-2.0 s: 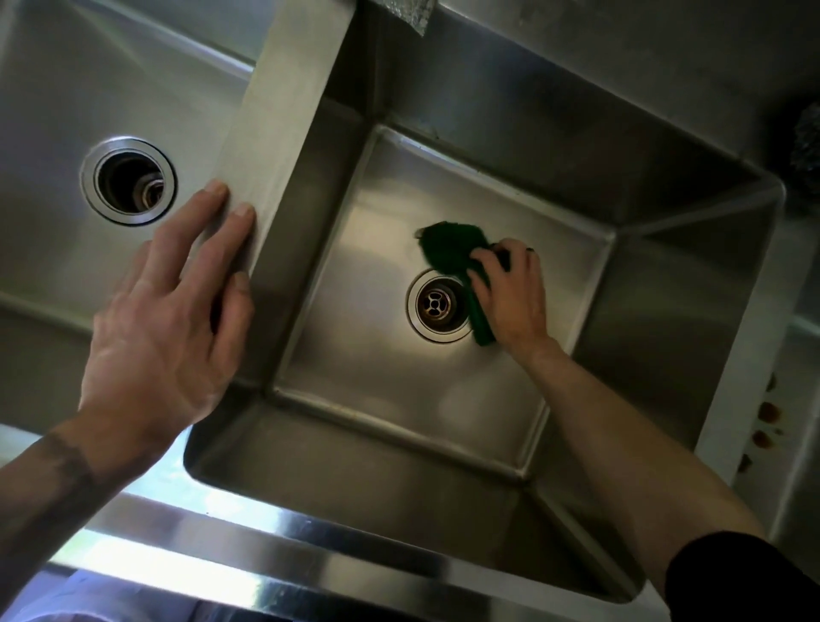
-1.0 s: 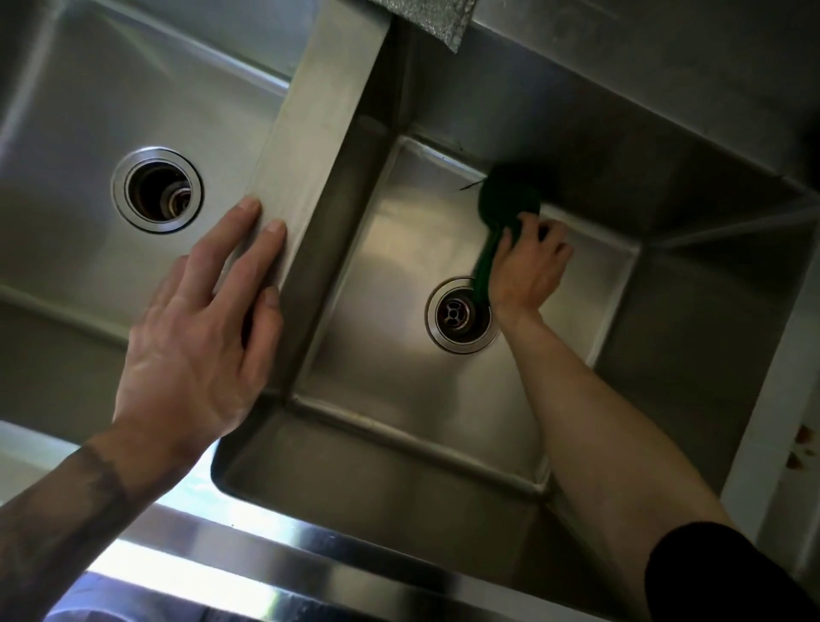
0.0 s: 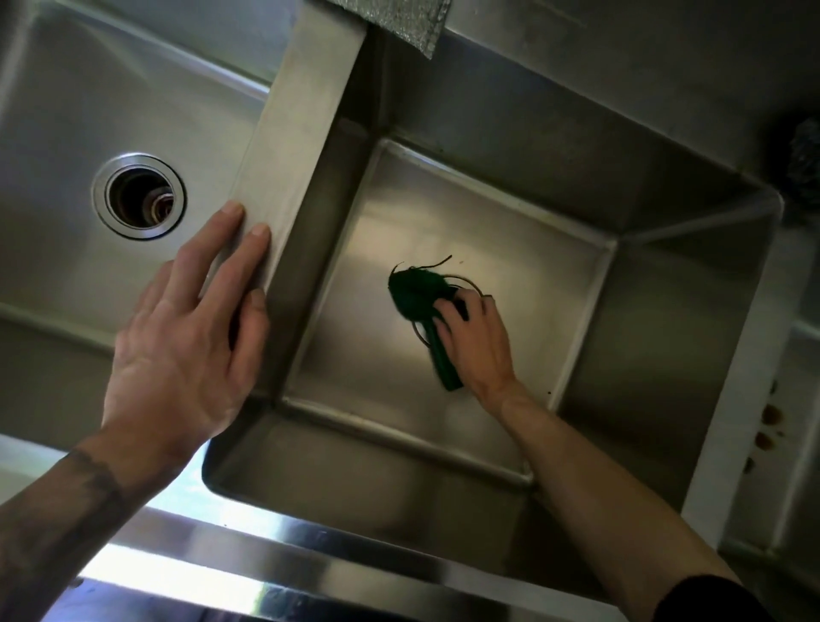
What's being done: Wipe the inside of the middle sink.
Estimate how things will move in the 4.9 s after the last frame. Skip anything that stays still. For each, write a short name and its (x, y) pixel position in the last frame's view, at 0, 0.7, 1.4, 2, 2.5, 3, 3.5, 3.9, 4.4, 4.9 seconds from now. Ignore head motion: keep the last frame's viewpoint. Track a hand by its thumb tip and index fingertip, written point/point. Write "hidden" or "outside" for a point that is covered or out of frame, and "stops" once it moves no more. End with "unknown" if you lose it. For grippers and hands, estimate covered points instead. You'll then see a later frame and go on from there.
dark green cloth: (429, 309) (468, 263) (505, 259) (359, 185) (363, 137) (361, 136) (344, 198) (339, 206) (329, 241) (309, 272)
left hand: (251, 294)/(252, 230) (256, 294)/(258, 231) (254, 292)/(255, 229) (265, 250)/(274, 193) (263, 251)/(277, 197) (262, 247)/(276, 197) (262, 248)/(280, 197) (262, 245)/(280, 198) (249, 239)/(276, 196) (263, 247)/(282, 201)
right hand: (442, 324)/(443, 304) (469, 281)/(478, 265) (487, 270)/(518, 269) (363, 172)/(371, 172) (374, 99)/(376, 100) (362, 103)/(369, 104) (345, 180)/(351, 177) (343, 190)/(348, 187) (337, 221)/(341, 219) (307, 261)/(313, 250)

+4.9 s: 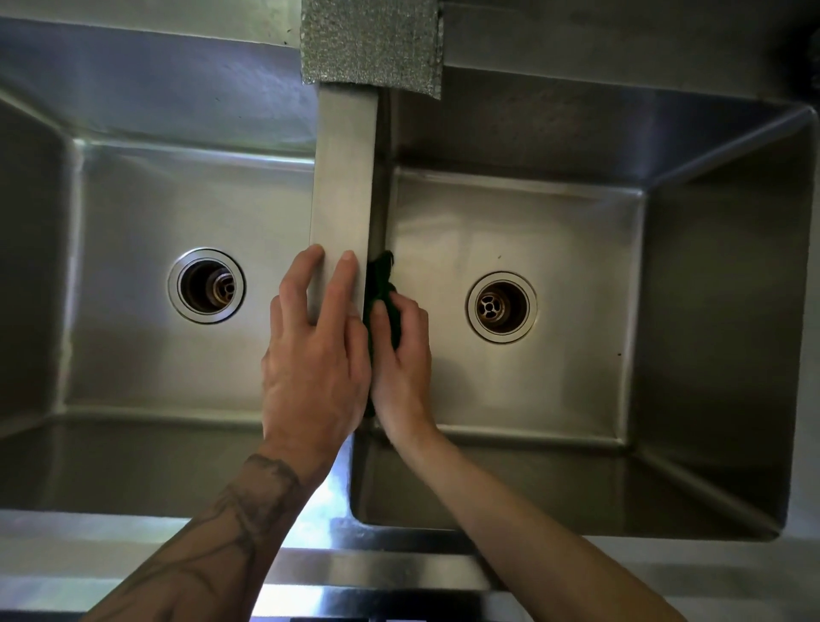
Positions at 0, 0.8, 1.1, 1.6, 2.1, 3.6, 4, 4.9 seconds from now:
dark green cloth: (379, 314) (379, 344) (382, 356) (371, 419) (382, 406) (418, 471) (424, 486) (464, 461)
left hand: (346, 309)/(344, 263) (344, 313)/(339, 260) (341, 312)/(340, 263) (345, 309)/(347, 261) (346, 312)/(348, 261) (330, 503)/(297, 466) (330, 502)/(291, 471) (391, 518)/(320, 510)
right hand: (377, 306)/(375, 294) (376, 335)/(377, 324) (378, 339)/(376, 335) (368, 385)/(369, 379) (373, 365)/(375, 365) (379, 462)/(372, 455) (379, 473)/(367, 473) (429, 459)/(422, 451)

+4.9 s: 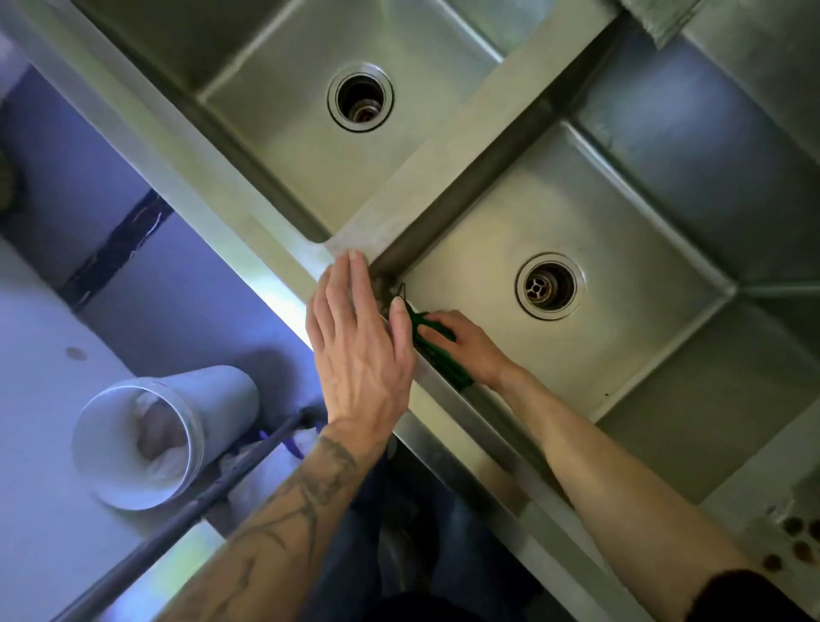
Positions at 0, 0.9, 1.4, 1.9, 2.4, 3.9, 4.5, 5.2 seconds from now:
dark green cloth: (438, 351) (449, 364) (457, 376) (467, 385) (471, 386) (539, 459) (505, 422) (404, 317)
left hand: (389, 296)/(348, 254) (384, 308)/(354, 266) stops
right hand: (419, 326)/(414, 323) (437, 347)/(430, 340) (444, 360)/(436, 354) (459, 369)/(448, 363) (464, 371)/(458, 373) (527, 434)/(520, 443) (493, 390)/(498, 400) (385, 282)/(385, 286)

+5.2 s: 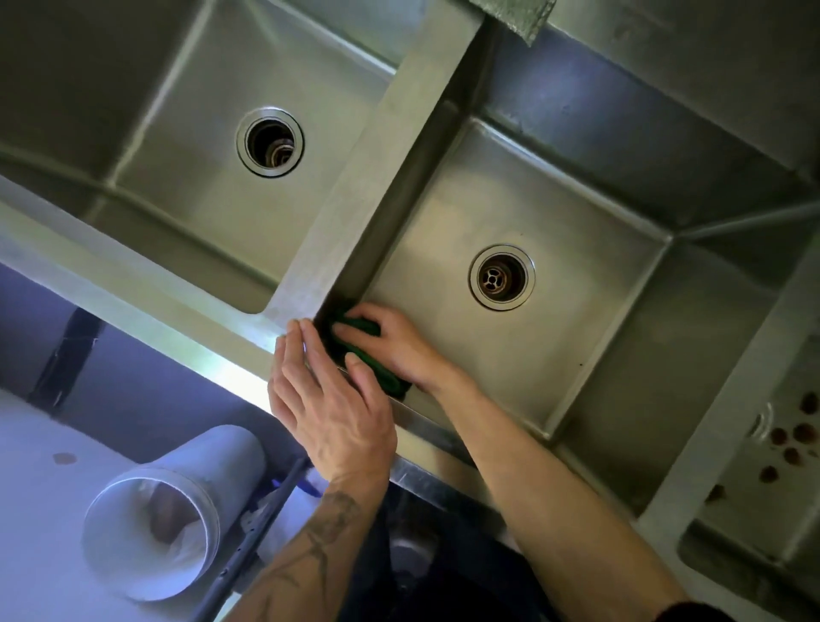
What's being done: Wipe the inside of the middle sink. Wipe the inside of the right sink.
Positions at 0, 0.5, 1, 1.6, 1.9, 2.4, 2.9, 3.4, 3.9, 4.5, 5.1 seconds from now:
dark green cloth: (365, 354) (483, 322) (560, 385) (577, 400) (599, 400) (601, 403) (616, 379) (659, 364) (710, 335) (678, 329) (729, 296)
left hand: (339, 359)/(300, 328) (481, 343)/(470, 315) (560, 405)/(542, 379) (601, 410)/(580, 388) (615, 390)/(597, 391) (623, 383)/(602, 384) (639, 364)/(620, 361) (687, 343)/(663, 340) (728, 332)/(703, 322) (714, 298)/(691, 300) (755, 279)/(728, 280)
right hand: (336, 326)/(340, 327) (501, 309)/(484, 300) (704, 428)/(694, 405) (731, 424)/(771, 407) (730, 423)/(772, 406) (734, 428)/(774, 407) (732, 428)/(770, 408) (733, 429)/(769, 407) (734, 430)/(766, 408) (730, 428)/(764, 405) (729, 429)/(759, 405)

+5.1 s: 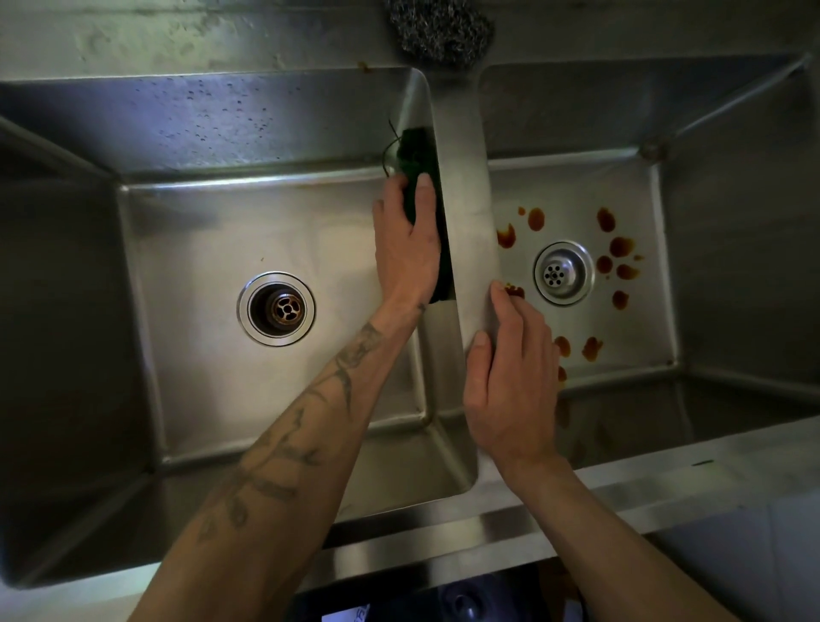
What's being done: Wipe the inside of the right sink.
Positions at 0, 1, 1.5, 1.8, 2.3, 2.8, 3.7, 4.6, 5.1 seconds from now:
dark green cloth: (425, 205) (415, 157) (394, 195) (401, 265) (415, 391) (430, 415) (615, 291) (552, 193) (522, 202)
left hand: (422, 181)/(421, 190) (407, 116)/(406, 127) (399, 171)/(389, 177) (408, 247)/(398, 254) (425, 374)/(415, 374) (439, 375)/(445, 382) (626, 246)/(587, 245) (506, 232)/(473, 203) (502, 235)/(467, 199)
right hand: (484, 333)/(499, 289) (483, 335)/(500, 292) (483, 333)/(501, 289) (484, 334)/(502, 290) (482, 333)/(502, 288) (481, 331)/(497, 290) (583, 378)/(642, 301) (562, 203)/(581, 170) (503, 206)/(513, 183)

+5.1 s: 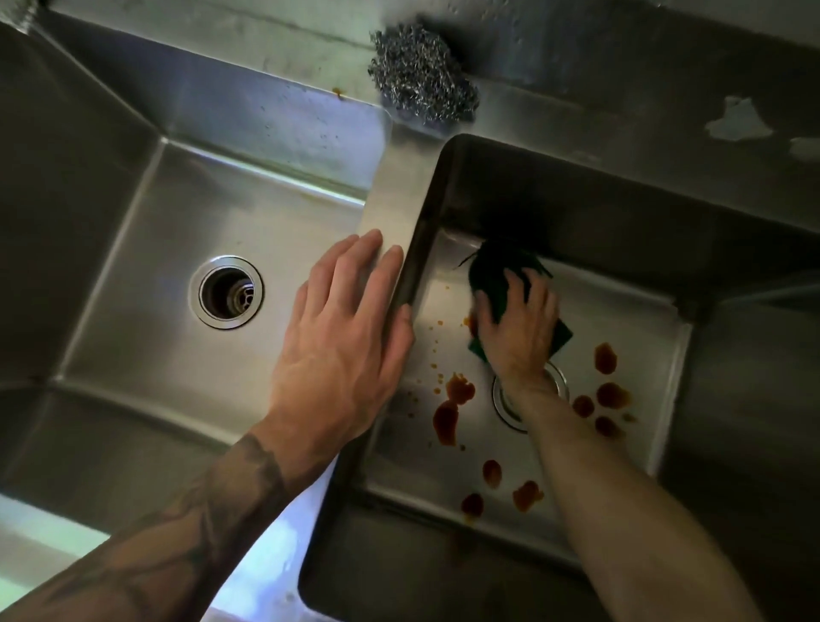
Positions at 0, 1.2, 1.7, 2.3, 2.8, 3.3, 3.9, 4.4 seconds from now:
dark green cloth: (510, 298) (528, 297) (503, 294) (484, 292) (515, 300) (469, 311) (430, 386) (431, 363)
right hand: (485, 293)/(510, 276) (522, 284)/(540, 285) (481, 277)/(514, 256) (466, 282)/(486, 270) (503, 288)/(524, 281) (448, 312)/(468, 296) (419, 401)/(420, 374) (421, 372)/(426, 348)

